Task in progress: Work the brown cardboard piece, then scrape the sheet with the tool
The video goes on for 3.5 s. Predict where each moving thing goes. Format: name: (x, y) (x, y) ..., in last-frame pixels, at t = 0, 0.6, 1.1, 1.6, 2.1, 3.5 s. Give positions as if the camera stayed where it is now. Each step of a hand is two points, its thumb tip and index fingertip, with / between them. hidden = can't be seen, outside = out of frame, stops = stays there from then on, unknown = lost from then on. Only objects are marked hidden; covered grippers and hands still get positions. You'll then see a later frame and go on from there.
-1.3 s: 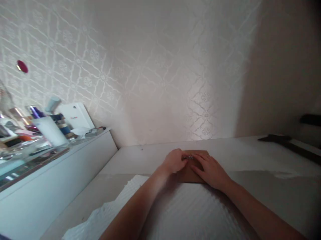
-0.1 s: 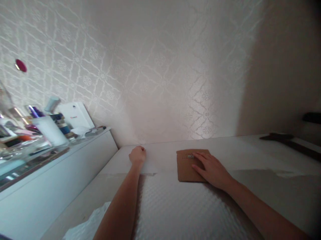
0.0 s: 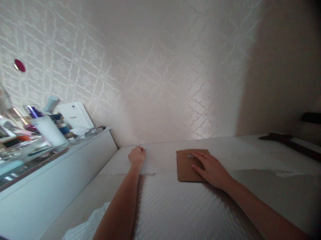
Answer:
left hand: (142, 151)/(143, 150) (191, 156)/(194, 156) (184, 154)/(185, 154) (147, 150)/(148, 149) (193, 157)/(195, 157) (194, 158)/(195, 158)

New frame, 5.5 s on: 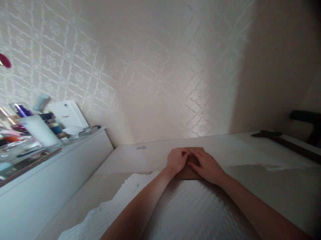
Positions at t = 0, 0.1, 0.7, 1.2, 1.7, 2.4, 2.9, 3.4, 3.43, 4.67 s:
brown cardboard piece: (189, 167) (189, 167) (189, 167) (189, 167) (189, 167) (194, 167) (181, 167) (104, 170) stops
left hand: (188, 153)/(190, 155) (189, 153)/(190, 155) (186, 155)/(189, 155) (171, 147)/(171, 148) (141, 149)/(142, 150) (187, 155)/(182, 151) (206, 177)/(193, 161) (116, 174)/(119, 166) (114, 174)/(118, 166) (163, 167)/(164, 169)
right hand: (189, 163)/(189, 152) (189, 163)/(189, 152) (189, 163)/(188, 152) (189, 163)/(189, 153) (189, 163)/(189, 153) (199, 151)/(198, 143) (208, 151)/(205, 145) (208, 156)/(203, 150) (207, 156)/(203, 150) (295, 153)/(298, 144)

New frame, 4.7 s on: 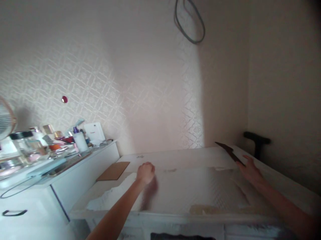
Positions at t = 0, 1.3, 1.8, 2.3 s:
dark hammer-like tool: (234, 157) hidden (132, 161) (128, 162)
right hand: (237, 160)/(242, 155) (199, 181)/(197, 176) stops

